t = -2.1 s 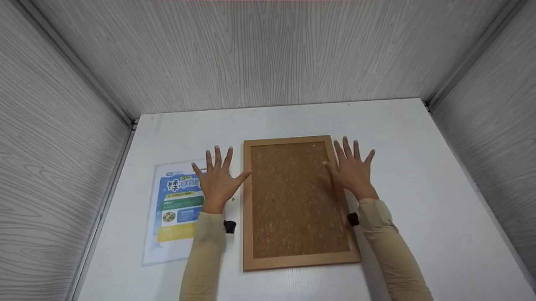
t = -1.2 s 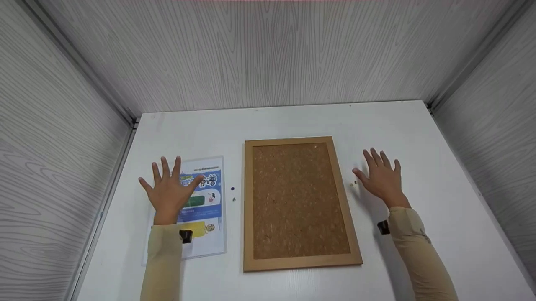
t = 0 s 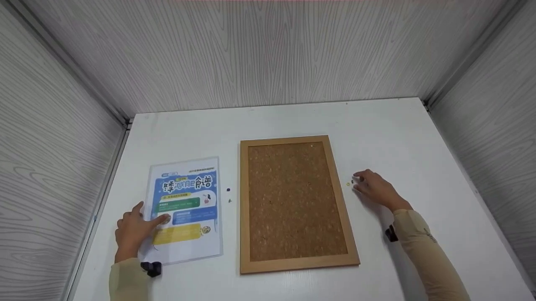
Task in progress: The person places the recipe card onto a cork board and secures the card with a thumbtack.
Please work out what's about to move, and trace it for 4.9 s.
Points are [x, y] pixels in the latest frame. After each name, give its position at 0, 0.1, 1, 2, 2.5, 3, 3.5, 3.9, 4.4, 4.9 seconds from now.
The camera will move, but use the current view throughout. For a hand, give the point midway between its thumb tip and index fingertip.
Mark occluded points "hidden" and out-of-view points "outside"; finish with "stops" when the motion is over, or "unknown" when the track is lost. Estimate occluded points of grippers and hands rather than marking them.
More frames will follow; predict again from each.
laminated recipe card: [183, 208] [182, 208] [182, 209] [182, 208] [181, 208] [175, 207] [182, 201] [212, 191] [247, 189] [278, 190]
dark thumbtack: [353, 181] [353, 181] [353, 181] [357, 183] [354, 185] [355, 187] [355, 189] [352, 192] [347, 196] [342, 199]
left hand: [152, 205] [152, 207] [148, 213] [147, 212] [146, 209] [139, 203] [144, 196] [176, 188] [211, 187] [241, 186]
right hand: [351, 177] [350, 177] [349, 177] [353, 179] [351, 180] [352, 180] [353, 182] [350, 185] [344, 188] [339, 193]

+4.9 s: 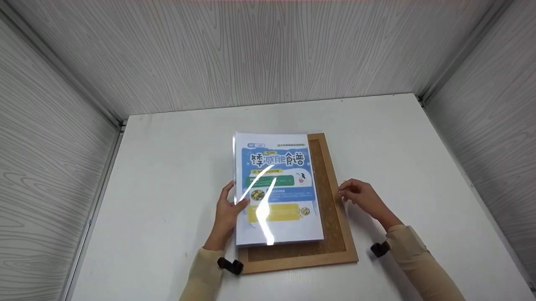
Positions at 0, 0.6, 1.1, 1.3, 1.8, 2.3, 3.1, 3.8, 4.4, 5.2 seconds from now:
laminated recipe card: [276, 186] [290, 190] stops
dark thumbtack: [340, 192] [336, 199] [336, 200] [333, 200] [331, 201] [331, 202] [332, 216] stops
left hand: [239, 185] [254, 185] [257, 185] [257, 184] [258, 182] [254, 188] stops
right hand: [336, 187] [333, 192] [332, 193] [331, 193] [328, 193] [328, 196] [329, 211] [328, 214] stops

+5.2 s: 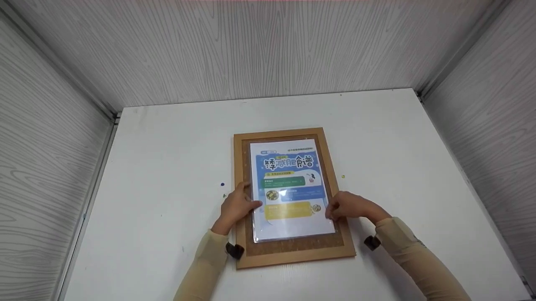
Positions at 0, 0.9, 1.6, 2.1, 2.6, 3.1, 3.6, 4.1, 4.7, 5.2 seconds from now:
right hand: [326, 213] [324, 212] [324, 211] [323, 210] [323, 211] [323, 211] [324, 211] [328, 194] [342, 174] [340, 173]

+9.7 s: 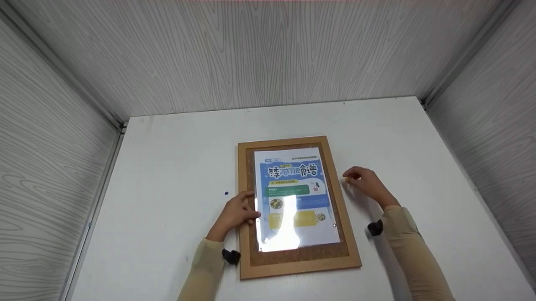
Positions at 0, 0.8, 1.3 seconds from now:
yellow thumbtack: [343, 177] [333, 159] [326, 156]
right hand: [341, 174] [331, 155] [323, 151]

